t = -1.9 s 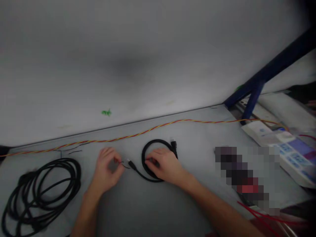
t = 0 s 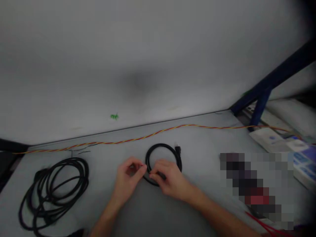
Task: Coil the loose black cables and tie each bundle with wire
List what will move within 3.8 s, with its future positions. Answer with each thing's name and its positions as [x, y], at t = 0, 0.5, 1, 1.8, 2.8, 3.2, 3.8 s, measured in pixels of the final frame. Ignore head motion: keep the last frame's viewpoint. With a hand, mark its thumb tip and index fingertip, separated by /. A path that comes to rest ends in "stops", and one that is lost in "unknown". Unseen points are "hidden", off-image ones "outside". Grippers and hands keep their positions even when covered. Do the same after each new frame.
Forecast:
black wire twist tie: [144, 167] [96, 150] [77, 145] hidden hidden hidden hidden
black wire twist tie: hidden hidden hidden hidden [190, 141] [178, 148] [171, 152]
left hand: [146, 166]/[144, 169] [94, 147]/[85, 146] [80, 141]/[72, 140] [179, 171]/[177, 149] [177, 167]/[177, 171] [175, 162]/[173, 161] [163, 155]/[162, 159]
right hand: [151, 175]/[154, 179] [176, 143]/[172, 141] [181, 142]/[179, 142] [177, 156]/[178, 156] [196, 141]/[194, 145] [182, 147]/[184, 153] [182, 151]/[181, 156]

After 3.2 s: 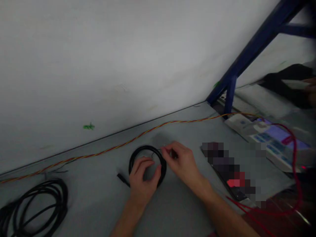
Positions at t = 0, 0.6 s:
black wire twist tie: [159, 151] [152, 157]
left hand: [158, 166]/[155, 165] [144, 162]/[144, 165]

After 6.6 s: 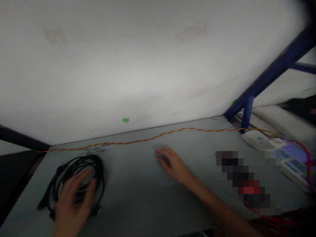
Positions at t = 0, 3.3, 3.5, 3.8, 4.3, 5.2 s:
black HDMI cable: hidden [140, 146] [141, 148] [164, 154] [166, 160] [164, 188]
right hand: [160, 158]/[155, 153] [205, 143]/[203, 150] [192, 147]/[189, 155] [186, 154]/[184, 162] [183, 160]/[182, 169] [174, 172]/[170, 163]

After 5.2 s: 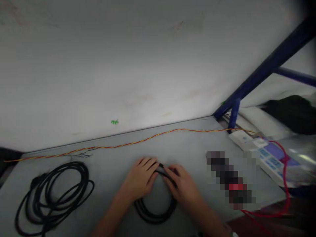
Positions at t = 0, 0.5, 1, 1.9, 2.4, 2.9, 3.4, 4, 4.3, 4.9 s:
black HDMI cable: [156, 196] [158, 197] [156, 195] [158, 195] [156, 178] [155, 182] [152, 200] [158, 193] [159, 194] [155, 176]
left hand: [156, 176]/[160, 164] [140, 182]/[142, 172] [130, 192]/[136, 178] [148, 213]/[148, 184] [141, 191]/[145, 178] [133, 189]/[142, 176] [143, 162]/[146, 162] [131, 183]/[137, 178] [131, 201]/[138, 194] [151, 196]/[153, 192]
right hand: [166, 177]/[162, 167] [177, 179]/[168, 172] [171, 181]/[171, 169] [166, 174]/[170, 180] [167, 165]/[163, 161] [169, 174]/[163, 166] [167, 188]/[152, 177] [171, 178]/[160, 167] [173, 177]/[161, 167] [150, 161]/[142, 159]

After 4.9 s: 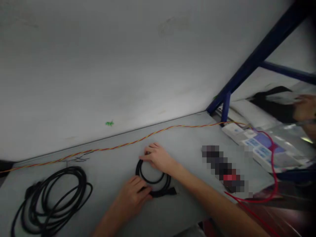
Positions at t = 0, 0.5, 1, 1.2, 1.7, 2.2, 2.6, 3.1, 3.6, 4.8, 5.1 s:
black HDMI cable: [154, 174] [154, 175] [152, 178] [147, 178] [145, 178] [149, 179] [152, 177] [157, 182] [155, 183] [154, 182] [152, 181]
left hand: [151, 194]/[153, 190] [168, 192]/[170, 181] [157, 201]/[162, 194] [151, 200]/[157, 196] [146, 199]/[155, 197] [140, 189]/[136, 183] [138, 189]/[138, 182] [128, 179]/[132, 171] [141, 176]/[143, 166] [143, 181]/[147, 164] [144, 176]/[143, 161]
right hand: [148, 160]/[139, 159] [174, 168]/[172, 165] [174, 166]/[173, 157] [175, 158]/[174, 150] [165, 156]/[163, 149] [158, 165]/[151, 159] [150, 203]/[148, 195] [162, 202]/[161, 203] [161, 205]/[159, 205] [157, 165]/[153, 158] [160, 167]/[150, 158]

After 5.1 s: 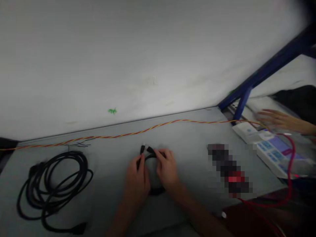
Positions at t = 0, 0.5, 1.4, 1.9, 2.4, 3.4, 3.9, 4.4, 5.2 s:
black HDMI cable: [152, 172] [155, 173] [155, 172] [156, 171] [156, 171] [155, 170] [155, 176] [155, 168] [157, 176]
left hand: [144, 167]/[144, 153] [139, 180]/[148, 168] [150, 162]/[148, 148] [152, 158]/[153, 146] [152, 158]/[153, 146] [148, 156]/[152, 146] [145, 163]/[151, 150] [147, 162]/[149, 150] [144, 166]/[149, 153]
right hand: [161, 159]/[152, 150] [161, 157]/[151, 151] [159, 160]/[152, 150] [176, 157]/[173, 145] [216, 162]/[229, 155] [168, 151]/[165, 142] [155, 150]/[148, 145] [114, 153]/[108, 152] [130, 141]/[128, 141]

